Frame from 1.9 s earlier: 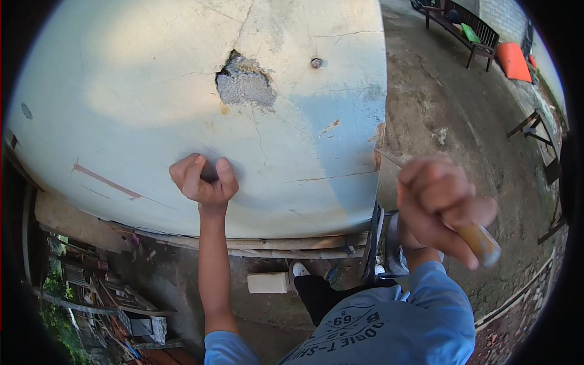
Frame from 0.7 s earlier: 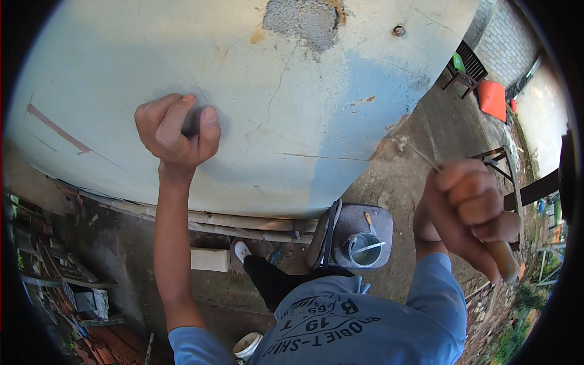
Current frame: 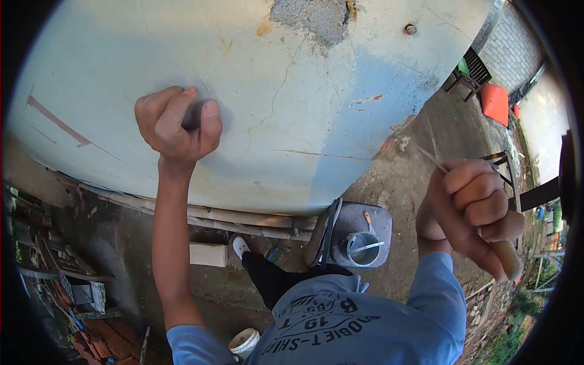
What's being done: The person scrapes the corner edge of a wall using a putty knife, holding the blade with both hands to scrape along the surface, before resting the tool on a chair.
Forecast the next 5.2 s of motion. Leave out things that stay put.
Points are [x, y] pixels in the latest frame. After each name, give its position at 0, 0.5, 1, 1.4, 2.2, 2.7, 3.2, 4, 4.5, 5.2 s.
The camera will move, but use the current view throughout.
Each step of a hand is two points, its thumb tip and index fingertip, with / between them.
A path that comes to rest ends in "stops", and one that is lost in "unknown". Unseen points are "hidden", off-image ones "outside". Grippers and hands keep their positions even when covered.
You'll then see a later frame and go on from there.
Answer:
putty knife with yellowish handle and wide metal blade: [476, 210] [469, 202] [449, 190] [457, 207] [433, 192] [431, 210] [440, 217] [456, 202] [438, 188] [443, 217]
left hand: [209, 100]/[191, 92] [207, 103]/[189, 90] [206, 103]/[187, 92] [204, 105]/[187, 93] [203, 104]/[187, 97] [201, 109]/[185, 102] [205, 105]/[189, 99] stops
right hand: [474, 272]/[464, 203] [481, 274]/[479, 213] [472, 253]/[453, 195] [472, 283]/[472, 231] [456, 264]/[441, 204] [445, 276]/[440, 218] [436, 280]/[432, 216] [469, 285]/[470, 232] [458, 254]/[438, 192] [450, 276]/[447, 221]

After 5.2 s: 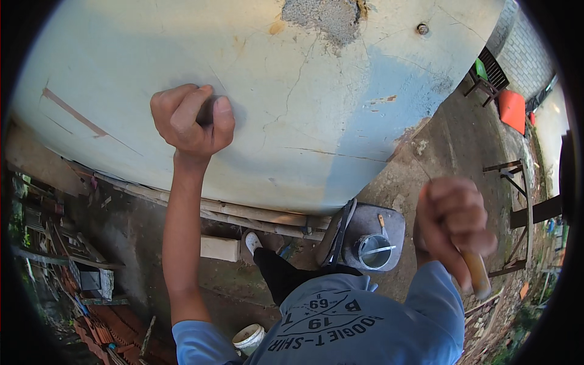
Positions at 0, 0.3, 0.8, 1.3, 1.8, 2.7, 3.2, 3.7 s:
putty knife with yellowish handle and wide metal blade: [455, 224] [440, 205] [450, 225] [452, 224] [444, 216] [456, 227] [448, 218] [445, 224]
right hand: [458, 286]/[460, 229] [447, 281]/[447, 221] [421, 224]/[443, 220] [450, 291]/[457, 234] [441, 286]/[445, 223] [431, 264]/[440, 223] [454, 282]/[460, 232] [445, 288]/[451, 244]

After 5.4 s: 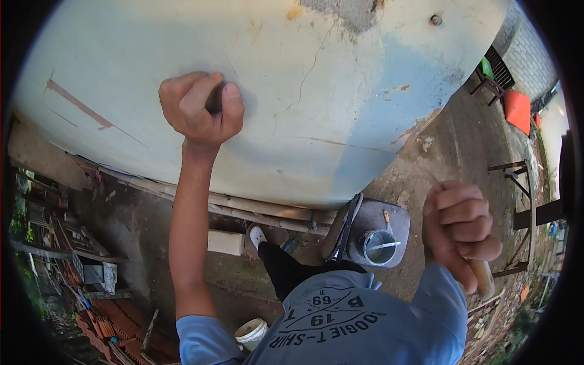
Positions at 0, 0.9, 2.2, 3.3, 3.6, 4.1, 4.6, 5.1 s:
putty knife with yellowish handle and wide metal blade: [463, 233] [452, 205] [384, 237] [385, 195] [389, 190] [390, 192] [392, 190] [394, 190]
left hand: [228, 80]/[213, 73] [226, 82]/[210, 75] [352, 243]/[367, 241] [387, 170]/[385, 180] [389, 164]/[388, 177] [389, 164]/[386, 179] [391, 162]/[388, 179] [394, 159]/[391, 177]
right hand: [455, 283]/[453, 226] [460, 210]/[451, 204] [402, 233]/[388, 233] [398, 168]/[390, 169] [402, 161]/[394, 160] [402, 163]/[394, 161] [405, 163]/[397, 162] [409, 157]/[400, 158]

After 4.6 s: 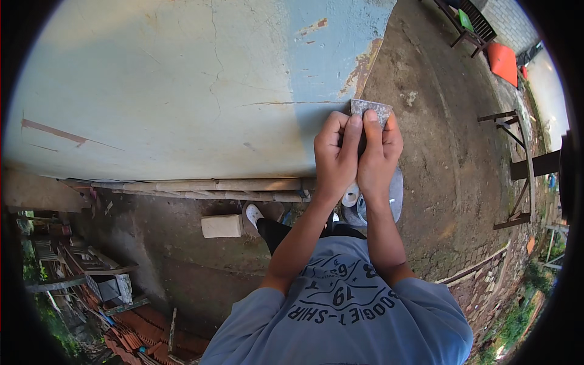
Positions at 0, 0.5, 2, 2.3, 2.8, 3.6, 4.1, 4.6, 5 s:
putty knife with yellowish handle and wide metal blade: [361, 148] [362, 147] [362, 129] [364, 125] [365, 149] [367, 148] [365, 133] [362, 145] [354, 155]
left hand: [355, 118]/[355, 136] [356, 114]/[357, 134] [353, 103]/[355, 125] [354, 99]/[357, 121] [355, 109]/[358, 129] [355, 104]/[360, 126] [353, 94]/[361, 117] [355, 111]/[355, 132] [347, 124]/[348, 142]
right hand: [371, 117]/[362, 118] [373, 110]/[363, 112] [371, 98]/[361, 104] [373, 97]/[363, 101] [373, 103]/[363, 105] [376, 99]/[366, 102] [374, 90]/[362, 92] [370, 109]/[362, 114] [361, 121]/[353, 126]

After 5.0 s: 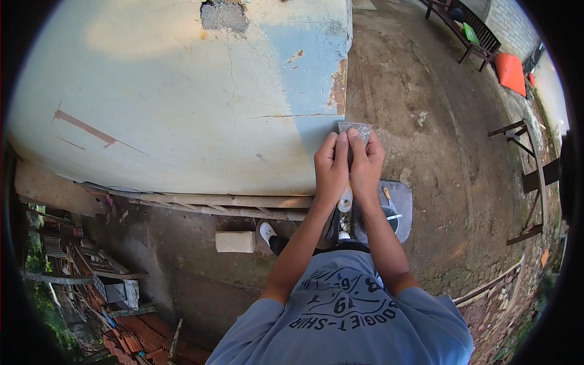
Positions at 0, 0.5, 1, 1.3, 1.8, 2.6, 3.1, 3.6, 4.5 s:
putty knife with yellowish handle and wide metal blade: [350, 162] [348, 156] [347, 152] [348, 156] [349, 157] [350, 157] [351, 155] [349, 141] [349, 130]
left hand: [344, 135]/[346, 152] [341, 130]/[342, 148] [341, 130]/[341, 148] [342, 129]/[342, 149] [343, 133]/[342, 151] [343, 126]/[344, 145] [343, 123]/[344, 143] [341, 112]/[346, 133] [338, 98]/[347, 118]
right hand: [355, 132]/[349, 137] [353, 126]/[347, 132] [354, 122]/[348, 128] [355, 127]/[347, 131] [355, 125]/[349, 132] [356, 121]/[350, 127] [356, 116]/[348, 122] [355, 106]/[347, 114] [356, 99]/[346, 103]

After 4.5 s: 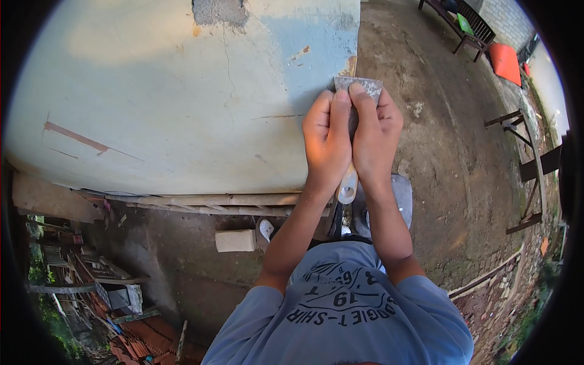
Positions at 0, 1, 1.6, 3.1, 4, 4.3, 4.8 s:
putty knife with yellowish handle and wide metal blade: [353, 133] [352, 143] [356, 137] [438, 92] [451, 122] [424, 113] [412, 102]
left hand: [341, 100]/[351, 121] [341, 100]/[347, 123] [344, 93]/[350, 118] [293, 221]/[298, 222] [270, 192]/[261, 177] [265, 107]/[211, 68] [279, 104]/[203, 64]
right hand: [360, 100]/[350, 105] [360, 91]/[349, 100] [364, 81]/[353, 91] [509, 166]/[459, 94] [481, 199]/[437, 121] [482, 192]/[436, 121] [489, 199]/[454, 132]

